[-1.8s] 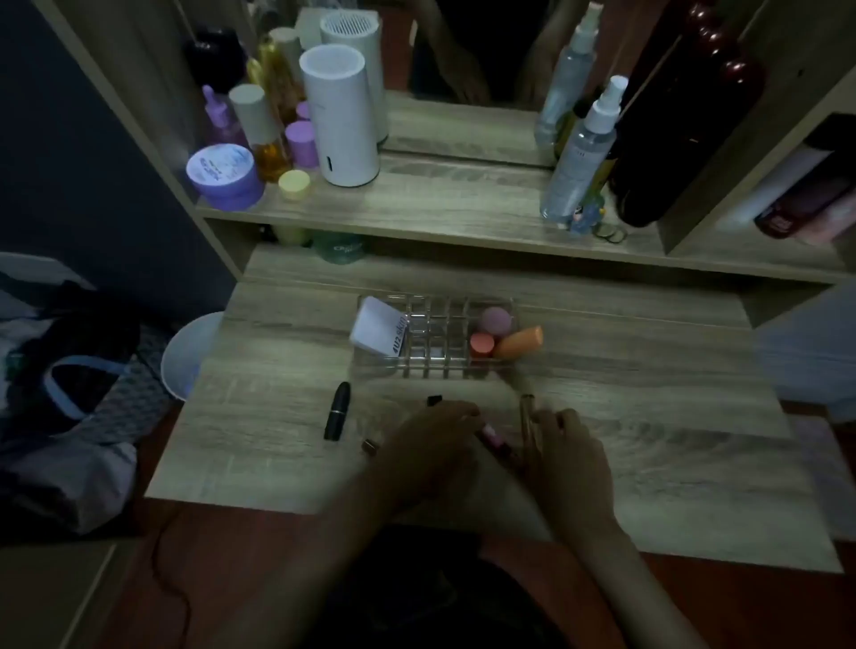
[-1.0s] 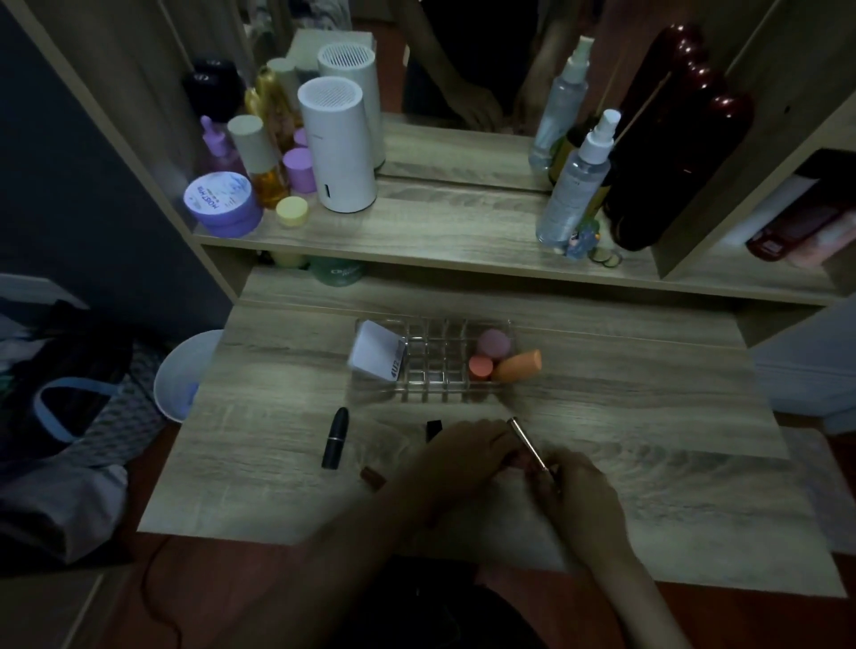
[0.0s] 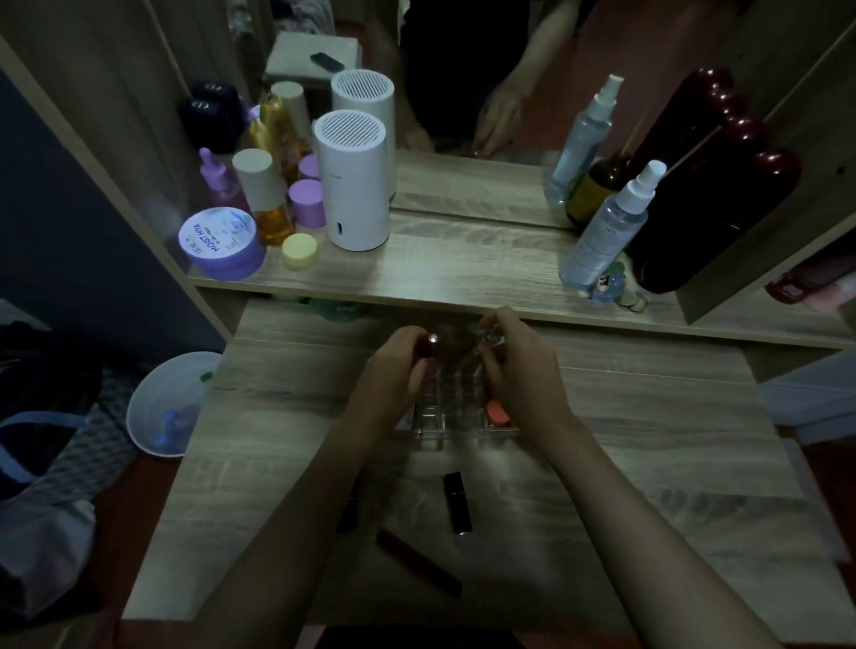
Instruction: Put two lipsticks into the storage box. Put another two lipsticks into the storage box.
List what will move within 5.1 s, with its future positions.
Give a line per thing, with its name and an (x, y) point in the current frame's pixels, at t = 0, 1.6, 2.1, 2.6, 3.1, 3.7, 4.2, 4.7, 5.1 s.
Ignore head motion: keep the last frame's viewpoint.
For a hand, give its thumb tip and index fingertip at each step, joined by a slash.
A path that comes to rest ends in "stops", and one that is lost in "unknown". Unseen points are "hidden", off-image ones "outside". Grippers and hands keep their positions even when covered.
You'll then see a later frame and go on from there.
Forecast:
slim gold lipstick with silver end: (484, 344) (459, 363) stops
long dark red lip gloss: (419, 562) hidden (494, 374) (475, 372) (472, 375) (484, 378) (484, 378) (484, 378) hidden
black bullet-shaped lipstick: (350, 511) (350, 511) (348, 486) (351, 487) (378, 445) (407, 374) (424, 367) (425, 382) (428, 389)
black square lipstick: (457, 503) (457, 503) (457, 503) (457, 503) (457, 503) (457, 503) (459, 500) (472, 410) (464, 391)
left hand: (424, 360)/(431, 337) (345, 507)/(334, 477) (362, 493)/(342, 453) (357, 497)/(344, 477) (384, 459)/(378, 431) (416, 388)/(407, 362) (428, 380)/(421, 356) (432, 396)/(428, 372) (424, 407)/(431, 383)
right hand: (482, 347)/(481, 331) (399, 536)/(388, 503) (502, 375)/(495, 367) (489, 368)/(479, 360) (485, 373)/(476, 362) (455, 491)/(460, 447) (452, 504)/(452, 469) (474, 417)/(478, 400) (467, 392)/(463, 378)

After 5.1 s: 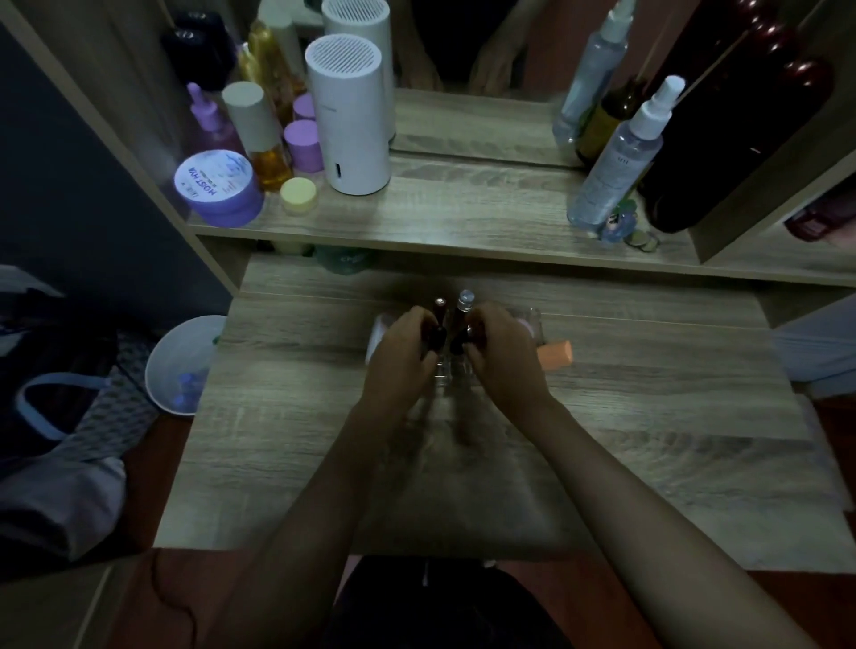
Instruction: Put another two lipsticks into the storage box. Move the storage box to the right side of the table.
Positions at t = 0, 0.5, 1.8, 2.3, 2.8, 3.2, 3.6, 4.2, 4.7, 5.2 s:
left hand: (429, 354)/(435, 330) (433, 352)/(435, 332) (467, 301)/(471, 286) (467, 302)/(471, 283) (444, 311)/(438, 270) (443, 307)/(440, 290) (442, 314)/(438, 292) (439, 337)/(434, 322) (433, 336)/(429, 319) (333, 320)/(359, 328)
right hand: (472, 337)/(468, 324) (464, 340)/(457, 334) (490, 303)/(489, 290) (487, 300)/(490, 282) (468, 293)/(464, 275) (468, 287)/(467, 278) (477, 292)/(479, 278) (466, 341)/(463, 331) (469, 343)/(466, 322) (589, 310)/(568, 319)

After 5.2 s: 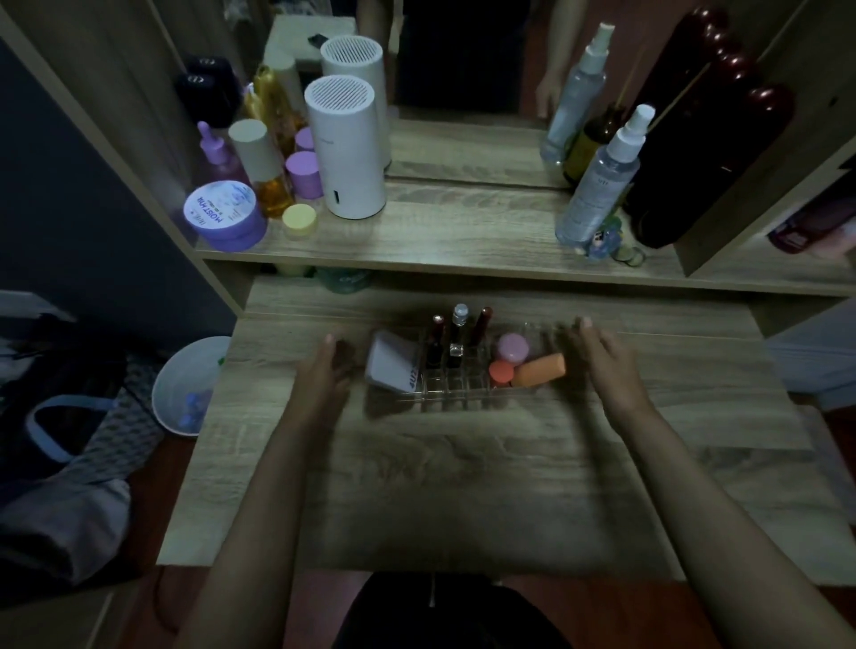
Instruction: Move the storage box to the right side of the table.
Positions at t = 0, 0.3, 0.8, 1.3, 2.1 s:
clear acrylic storage box: (455, 364) (454, 366) (454, 364) (463, 367) (620, 377)
pink lipstick with metallic cap: (437, 328) (436, 328) (436, 327) (443, 325) (601, 335)
slim gold lipstick with silver end: (459, 321) (460, 322) (459, 321) (466, 321) (638, 338)
long dark red lip gloss: (480, 327) (479, 327) (479, 326) (487, 326) (647, 341)
black bullet-shaped lipstick: (433, 353) (434, 353) (434, 353) (443, 353) (601, 362)
black square lipstick: (455, 355) (455, 355) (455, 354) (463, 355) (619, 367)
left hand: (333, 338)/(358, 345) (327, 351)/(361, 365) (320, 352)/(361, 365) (341, 346)/(379, 362) (509, 340)/(523, 362)
right hand: (580, 324)/(561, 333) (599, 345)/(543, 358) (601, 347)/(538, 365) (602, 346)/(541, 362) (786, 381)/(695, 380)

